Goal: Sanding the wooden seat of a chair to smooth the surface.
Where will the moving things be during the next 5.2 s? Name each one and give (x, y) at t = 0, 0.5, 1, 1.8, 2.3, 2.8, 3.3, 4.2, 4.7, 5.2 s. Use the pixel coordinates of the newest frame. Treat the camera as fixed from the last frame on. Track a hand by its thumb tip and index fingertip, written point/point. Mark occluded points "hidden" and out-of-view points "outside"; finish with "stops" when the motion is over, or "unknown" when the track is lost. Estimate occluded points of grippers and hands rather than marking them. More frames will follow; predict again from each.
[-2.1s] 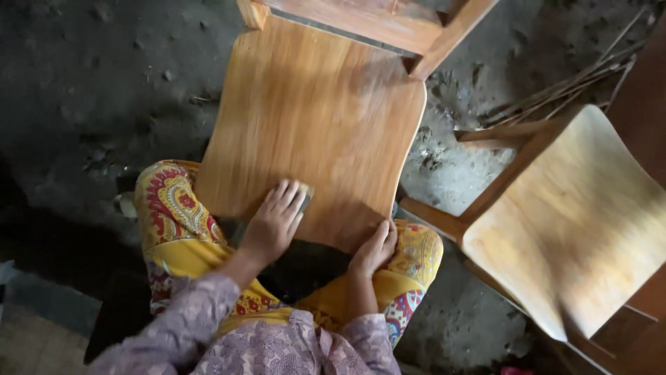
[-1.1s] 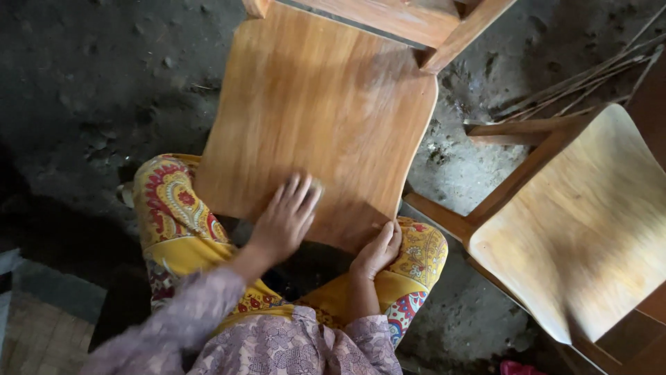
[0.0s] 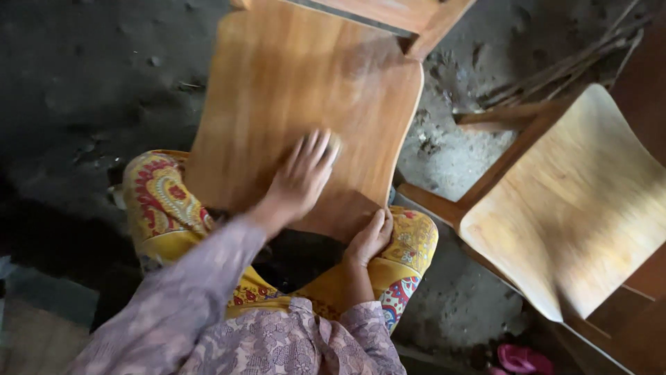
folded piece of sandpaper: (324, 144) (360, 73) (377, 139) (310, 161) (315, 55) (274, 129) (270, 63) (296, 31) (305, 211) (312, 223)
left hand: (330, 168)/(337, 146) (364, 101)/(373, 74) (373, 164)/(389, 141) (315, 182)/(324, 163) (324, 82)/(327, 59) (285, 149)/(288, 124) (282, 89)/(281, 59) (308, 48)/(310, 32) (309, 231)/(318, 211) unknown
right hand: (379, 211)/(383, 207) (383, 217)/(378, 209) (390, 221)/(384, 208) (386, 215)/(383, 206) (384, 221)/(378, 208) (387, 215)/(385, 206) (383, 220)/(380, 207) (384, 220)/(383, 210) (387, 213)/(388, 206) (387, 219)/(386, 211)

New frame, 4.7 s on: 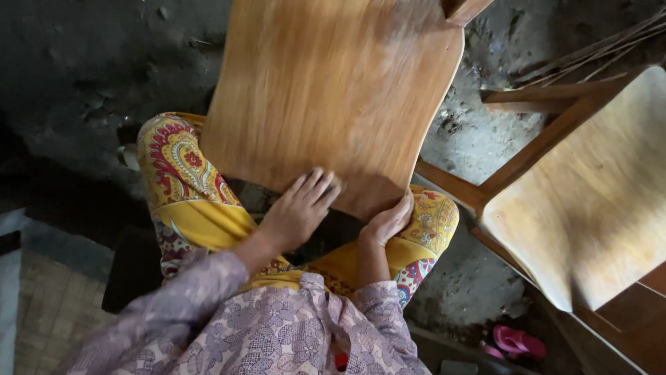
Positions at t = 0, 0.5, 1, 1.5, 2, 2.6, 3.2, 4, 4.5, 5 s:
folded piece of sandpaper: (326, 184) (333, 198) (340, 210) (240, 146) (323, 244) (325, 233) (296, 254) (302, 188) (352, 18) (314, 98)
right hand: (409, 192)/(410, 185) (408, 198)/(406, 190) (412, 192)/(411, 183) (395, 212)/(391, 197) (391, 220)/(391, 208) (330, 228)/(342, 214) (304, 223)/(322, 209) (291, 206)/(294, 182) (328, 27)/outside (305, 109)/(306, 87)

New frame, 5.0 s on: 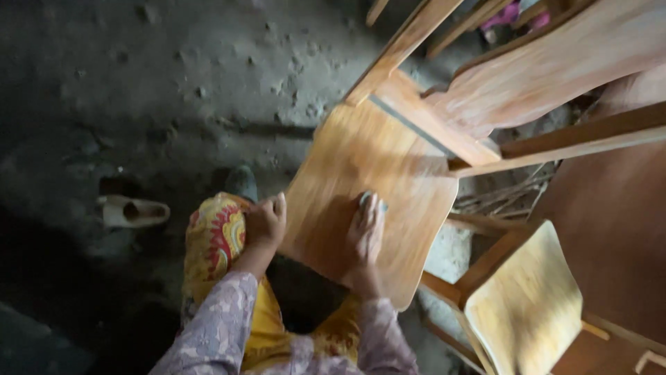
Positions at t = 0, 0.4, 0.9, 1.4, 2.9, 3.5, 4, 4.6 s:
folded piece of sandpaper: (373, 204) (387, 164) (374, 189) (381, 153) (372, 128) (324, 198) (340, 140) (374, 188)
left hand: (281, 194)/(278, 212) (283, 194)/(280, 208) (280, 196)/(277, 209) (282, 197)/(279, 208) (282, 196)/(279, 209) (269, 190)/(279, 198) (271, 194)/(276, 209) (272, 198)/(275, 211)
right hand: (362, 210)/(368, 196) (367, 167)/(378, 151) (355, 194)/(364, 174) (356, 159)/(369, 140) (350, 139)/(362, 117) (308, 219)/(306, 193) (324, 156)/(327, 134) (362, 201)/(369, 181)

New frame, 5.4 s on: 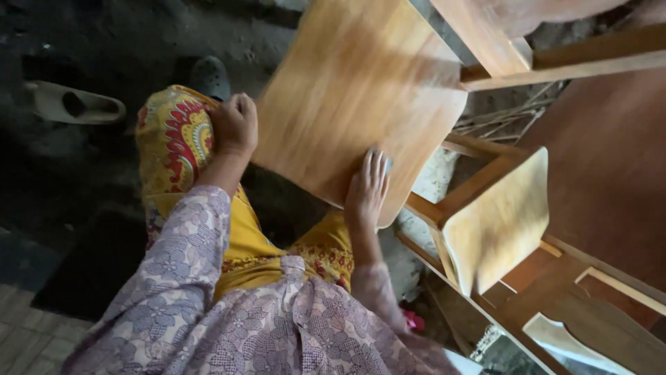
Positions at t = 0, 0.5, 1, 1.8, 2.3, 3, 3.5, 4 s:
folded piece of sandpaper: (380, 164) (441, 90) (417, 109) (462, 101) (404, 182) (339, 219) (332, 227) (323, 237)
left hand: (243, 97)/(245, 112) (243, 97)/(246, 113) (239, 92)/(243, 107) (242, 96)/(247, 106) (243, 90)/(250, 89) (317, 201)/(326, 178) (328, 229)/(328, 193) (336, 218)/(334, 209)
right hand: (358, 175)/(371, 151) (422, 94)/(435, 75) (403, 117)/(415, 98) (447, 106)/(459, 89) (387, 189)/(400, 169) (340, 213)/(342, 197) (351, 223)/(351, 214) (349, 221)/(351, 215)

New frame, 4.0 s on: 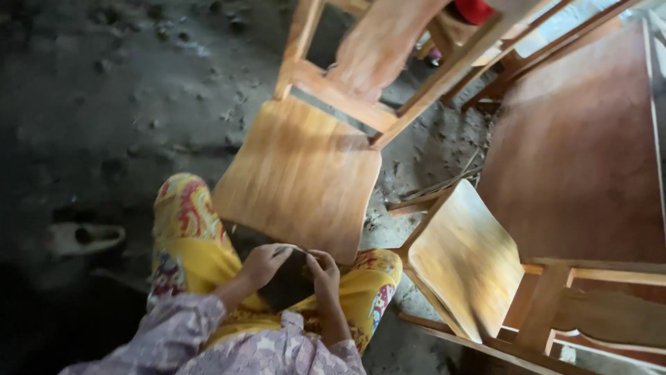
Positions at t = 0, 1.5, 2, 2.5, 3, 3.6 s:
folded piece of sandpaper: (288, 275) (317, 227) (362, 140) (346, 209) (361, 167) (341, 221)
left hand: (293, 249)/(293, 248) (324, 234)/(329, 217) (366, 149)/(368, 137) (352, 219)/(358, 200) (360, 180)/(368, 166) (341, 234)/(352, 218)
right hand: (308, 256)/(310, 252) (356, 245)/(351, 245) stops

